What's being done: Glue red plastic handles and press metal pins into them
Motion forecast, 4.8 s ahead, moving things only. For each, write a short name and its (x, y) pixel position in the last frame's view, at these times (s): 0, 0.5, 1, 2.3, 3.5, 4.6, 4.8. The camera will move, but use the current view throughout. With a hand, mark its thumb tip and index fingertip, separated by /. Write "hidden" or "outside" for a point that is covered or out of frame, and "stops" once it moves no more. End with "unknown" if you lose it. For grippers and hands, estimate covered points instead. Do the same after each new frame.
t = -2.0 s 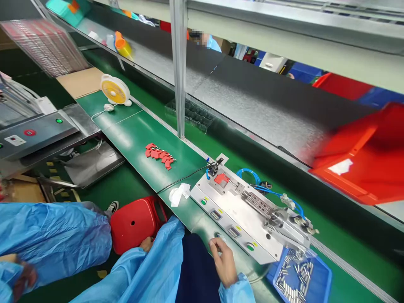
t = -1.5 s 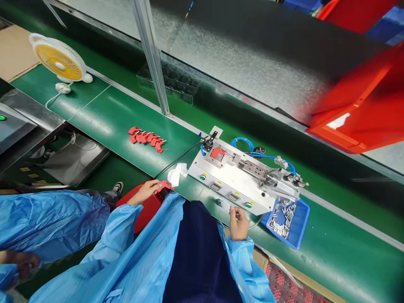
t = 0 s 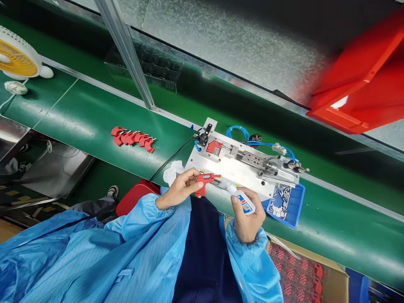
red plastic handle: (203, 181) (204, 182) (204, 181) (201, 175) (187, 167) (187, 171) (188, 171)
white glue bottle: (242, 199) (241, 200) (241, 199) (231, 203) (227, 201) stops
small metal pin: hidden hidden hidden hidden hidden (242, 162) (231, 148)
left hand: (206, 181)/(200, 182) (207, 182)/(202, 183) (206, 182)/(202, 182) (206, 175)/(204, 171) (198, 170)/(193, 163) (196, 173)/(191, 167) (195, 173)/(191, 167)
right hand: (232, 192)/(234, 190) (231, 192)/(233, 191) (231, 191)/(233, 190) (228, 200)/(230, 201) unknown

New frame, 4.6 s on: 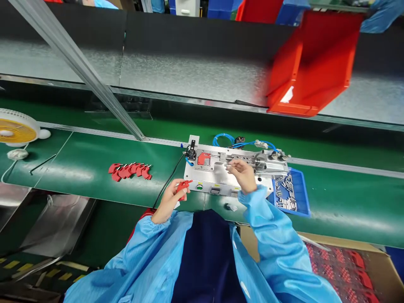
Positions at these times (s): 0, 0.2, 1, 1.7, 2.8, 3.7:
red plastic handle: (203, 158) (203, 158) (203, 158) (224, 177) stops
red plastic handle: (183, 187) (184, 187) (181, 180) (209, 161) (205, 156) (202, 163)
small metal pin: (229, 165) (217, 155) hidden hidden hidden hidden
left hand: (189, 187)/(185, 182) (189, 187)/(185, 182) (186, 178)/(183, 177) (208, 164)/(210, 159) (204, 174)/(207, 164) (198, 189)/(198, 188)
right hand: (225, 164)/(228, 165) (217, 157)/(217, 157) (209, 157)/(205, 155) (228, 176)/(226, 175) (245, 184)/(243, 181) (251, 195)/(251, 196)

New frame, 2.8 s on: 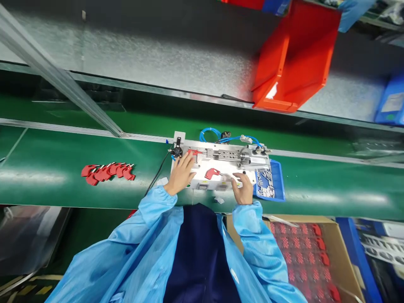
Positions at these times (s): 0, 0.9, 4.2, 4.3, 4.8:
red plastic handle: hidden hidden (336, 271) (298, 249) (206, 216)
left hand: (192, 172)/(195, 161) (186, 186)/(187, 186) (250, 247)/(242, 240) (259, 252)/(251, 236) (217, 219)/(208, 216)
right hand: (232, 179)/(230, 176) (238, 187)/(237, 188) (349, 274)/(325, 259) (315, 253)/(290, 243) (225, 215)/(225, 207)

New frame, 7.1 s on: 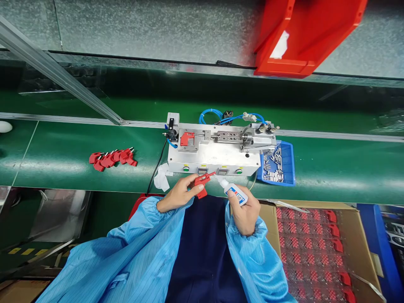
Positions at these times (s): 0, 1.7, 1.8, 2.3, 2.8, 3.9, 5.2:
red plastic handle: (187, 138) (187, 138) (187, 138) (187, 138) (187, 138) (187, 138) (212, 139)
red plastic handle: (201, 184) (195, 175) (193, 175) (191, 168) (177, 170) (170, 170) (189, 143)
white glue bottle: (235, 192) (223, 186) stops
small metal pin: hidden hidden hidden (269, 162) (204, 131) hidden hidden
left hand: (204, 183)/(202, 186) (202, 174)/(197, 176) (199, 175)/(194, 177) (199, 167)/(194, 167) (181, 168)/(179, 171) (175, 167)/(172, 168) (187, 145)/(187, 141)
right hand: (228, 188)/(225, 188) (271, 159)/(272, 162) (271, 158)/(271, 162) (269, 162)/(267, 161) (205, 131)/(201, 131) (203, 139)/(199, 136) (216, 140)/(213, 138)

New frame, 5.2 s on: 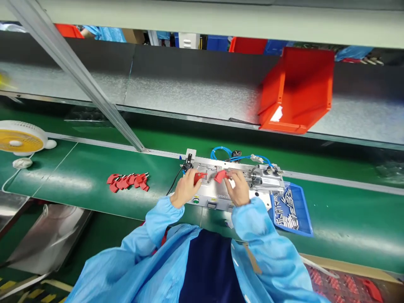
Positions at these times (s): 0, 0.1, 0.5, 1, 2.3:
red plastic handle: (220, 176) (222, 188) stops
red plastic handle: (199, 177) (204, 171) (204, 170) (199, 172) (199, 172)
left hand: (198, 179)/(198, 174) (201, 173)/(201, 171) (200, 173)/(202, 172) (197, 196)/(199, 194) (192, 201)/(188, 206)
right hand: (224, 177)/(221, 174) (227, 187)/(224, 185) (224, 189)/(220, 189) (256, 211)/(254, 213) (245, 212)/(246, 210)

